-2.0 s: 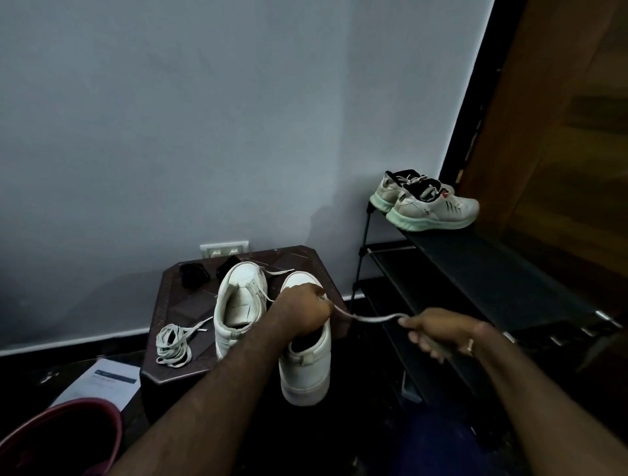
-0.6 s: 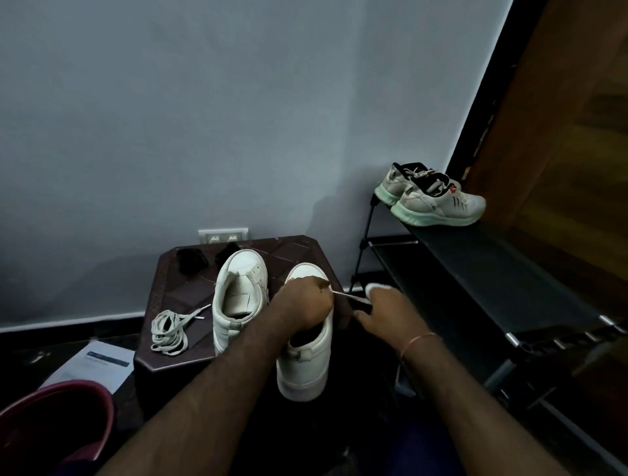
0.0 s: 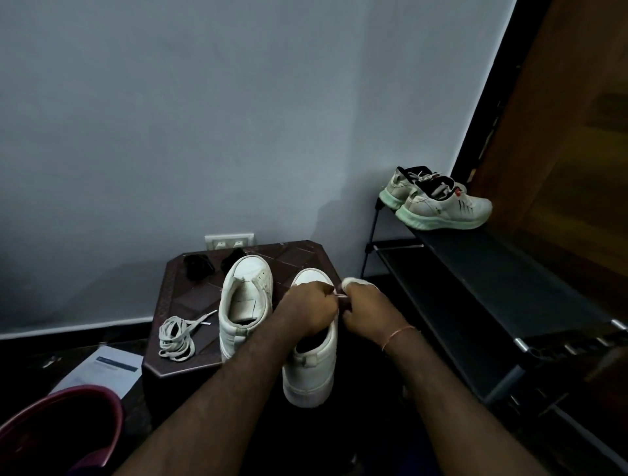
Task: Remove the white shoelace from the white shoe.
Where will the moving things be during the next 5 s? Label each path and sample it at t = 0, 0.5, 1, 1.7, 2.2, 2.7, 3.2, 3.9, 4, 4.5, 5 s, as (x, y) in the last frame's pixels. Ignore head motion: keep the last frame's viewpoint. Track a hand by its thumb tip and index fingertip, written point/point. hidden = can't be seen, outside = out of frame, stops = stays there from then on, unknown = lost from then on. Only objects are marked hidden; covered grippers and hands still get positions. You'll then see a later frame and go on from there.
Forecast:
white high-top sneaker: (310, 339) (312, 339) (313, 336) (328, 321) (321, 312) stops
white shoelace: (351, 285) (355, 295) (347, 291) (370, 293) (338, 307) (329, 306) (268, 325) (216, 321) (207, 326) (167, 352) (129, 376)
left hand: (336, 295)/(336, 301) (335, 294)/(333, 288) (315, 307)/(311, 300) (313, 274)/(311, 254) (333, 269)/(343, 301) (322, 279)/(315, 317) (267, 286)/(265, 318) (232, 305)/(227, 326) (206, 312)/(202, 330) (169, 311)/(168, 333) (132, 341)/(131, 346)
right hand: (341, 305)/(342, 304) (339, 299)/(339, 312) (333, 290)/(350, 310) (369, 268)/(368, 281) (338, 254)/(338, 332) (328, 266)/(328, 337) (263, 286)/(236, 318) (222, 330)/(219, 349) (190, 336)/(200, 360) (162, 346)/(148, 350) (158, 323)/(173, 314)

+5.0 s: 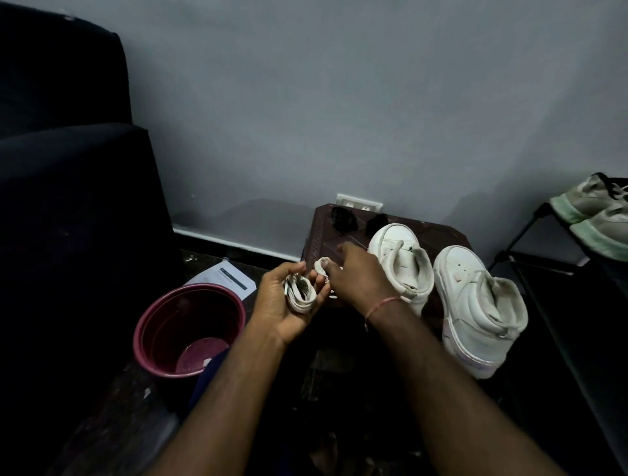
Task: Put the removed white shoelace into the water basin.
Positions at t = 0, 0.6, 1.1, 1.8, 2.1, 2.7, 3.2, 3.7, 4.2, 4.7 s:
white high-top sneaker: (478, 309) (478, 309) (478, 309) (478, 309) (478, 309) (478, 309) (478, 309) (478, 309) (468, 311) (465, 265)
white shoelace: (299, 293) (284, 294) (237, 241) hidden hidden (208, 340) hidden hidden hidden hidden
white shoelace: (324, 269) (311, 270) (265, 254) (217, 333) (214, 337) (214, 342) hidden hidden hidden hidden
left hand: (308, 265)/(310, 269) (290, 277)/(289, 276) (243, 251)/(249, 252) (183, 343)/(183, 345) unknown
right hand: (326, 258)/(334, 255) (312, 272)/(313, 267) (257, 253)/(251, 246) (218, 330)/(217, 329) (217, 332)/(217, 330) (216, 327)/(213, 324) (221, 284)/(221, 283) (344, 239)/(333, 237) (462, 293)/(467, 270) (463, 248)/(465, 235)

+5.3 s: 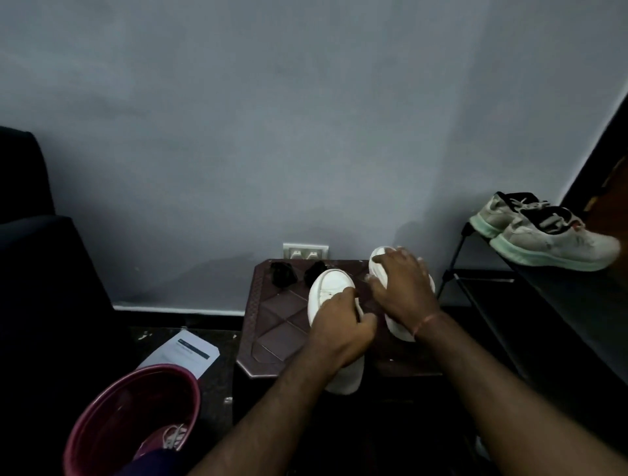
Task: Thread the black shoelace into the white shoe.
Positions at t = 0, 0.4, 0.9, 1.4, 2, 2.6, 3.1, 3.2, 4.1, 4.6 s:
white high-top sneaker: (336, 331) (346, 330) (344, 329) (345, 329) (344, 344) (352, 349) stops
black shoelace: (315, 272) (315, 272) (318, 269) (310, 283) (303, 307) (378, 296) (407, 331) (406, 333) (393, 268) (408, 268)
left hand: (369, 309)/(361, 297) (318, 298)/(327, 290) (326, 286)/(329, 271) (311, 300)/(309, 297) (305, 305)/(308, 288) (364, 282)/(381, 276) (368, 276)/(384, 271) (369, 269)/(381, 265) (333, 260)/(341, 254) (386, 266)/(397, 271)
right hand: (368, 276)/(374, 262) (332, 302)/(333, 301) (335, 305)/(333, 308) (335, 305)/(331, 309) (335, 289)/(333, 301) (404, 291)/(401, 294) (465, 255)/(466, 257) (477, 251)/(479, 254) (440, 268)/(457, 293) (423, 269)/(433, 285)

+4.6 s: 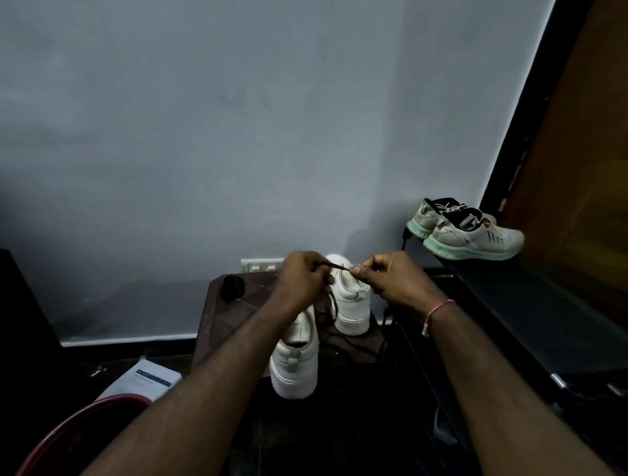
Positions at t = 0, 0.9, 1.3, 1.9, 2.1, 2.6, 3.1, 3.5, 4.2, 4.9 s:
white high-top sneaker: (294, 343) (294, 343) (294, 343) (294, 343) (294, 343) (294, 342) (280, 367) stops
black shoelace: (339, 267) (339, 267) (353, 275) (345, 269) (345, 270) (365, 301) (309, 329) (309, 331) (300, 320) (297, 323)
left hand: (322, 267)/(331, 271) (290, 258)/(297, 263) (345, 276)/(352, 277) (325, 268)/(334, 272) (301, 278)/(311, 276) (308, 302)/(306, 289) (279, 321)/(289, 316) (279, 319)/(287, 324) (294, 326)/(292, 324) (291, 329)/(293, 327)
right hand: (350, 266)/(359, 279) (383, 283)/(383, 290) (358, 275)/(359, 281) (363, 270)/(362, 275) (378, 255)/(377, 259) (354, 251)/(349, 255) (304, 324)/(300, 339) (314, 322)/(315, 315) (307, 318)/(301, 320) (303, 326)/(298, 323)

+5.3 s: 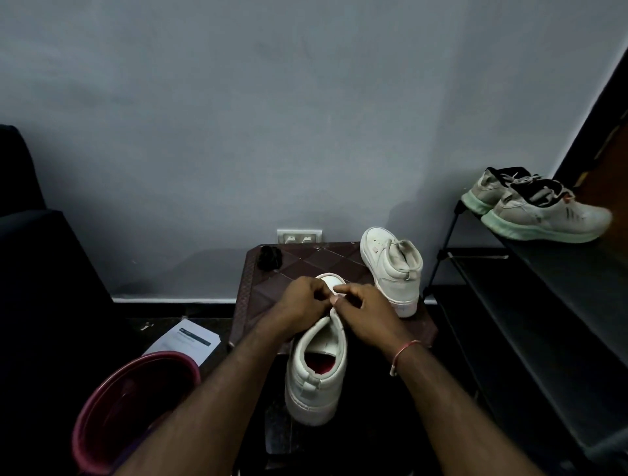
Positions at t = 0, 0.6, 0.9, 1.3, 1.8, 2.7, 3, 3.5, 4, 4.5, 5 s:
black shoelace: (330, 297) (283, 240) (305, 301) (318, 301) (340, 293) (311, 291) (309, 294) (308, 292) (303, 300) (304, 281) (314, 299)
left hand: (331, 302)/(329, 304) (216, 142)/(214, 142) (312, 233)/(311, 238) (321, 256)/(328, 249) (321, 320)/(307, 320) (293, 305)/(310, 306) (303, 300)/(307, 305) (304, 286)/(306, 295) (286, 284)/(285, 281) (286, 237)/(294, 253) (304, 296)/(294, 306)
right hand: (333, 298)/(330, 293) (326, 302)/(332, 304) (325, 258)/(326, 248) (332, 255)/(333, 252) (332, 270)/(333, 271) (313, 299)/(315, 289) (314, 297)/(324, 289) (312, 299)/(311, 287) (318, 301)/(316, 281) (319, 302)/(319, 285) (319, 300)/(320, 286)

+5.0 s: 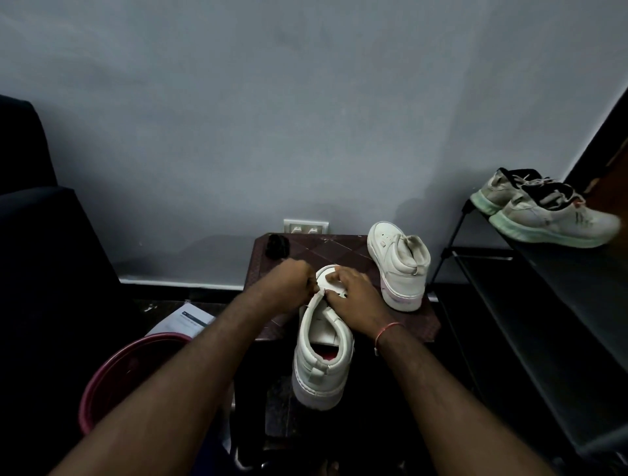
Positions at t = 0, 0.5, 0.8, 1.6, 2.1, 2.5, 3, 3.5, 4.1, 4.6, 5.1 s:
white high-top sneaker: (324, 338) (329, 330) (331, 321) stops
black shoelace: (322, 289) (304, 276) (334, 286) (318, 266) (322, 274) (313, 161) (316, 83) (321, 51) (321, 73) (321, 273) (324, 276)
left hand: (312, 285)/(302, 294) (282, 239)/(292, 252) (322, 281)/(315, 295) (287, 245)/(307, 252) (291, 214)/(283, 229) (336, 30)/(324, 61) outside outside outside (303, 234)/(298, 238) (310, 267)/(305, 270)
right hand: (326, 290)/(327, 276) (326, 284)/(325, 273) (352, 286)/(352, 283) (343, 269)/(346, 278) (351, 216)/(356, 219) (384, 56)/(361, 42) outside outside outside (350, 211)/(354, 222) (340, 263)/(342, 269)

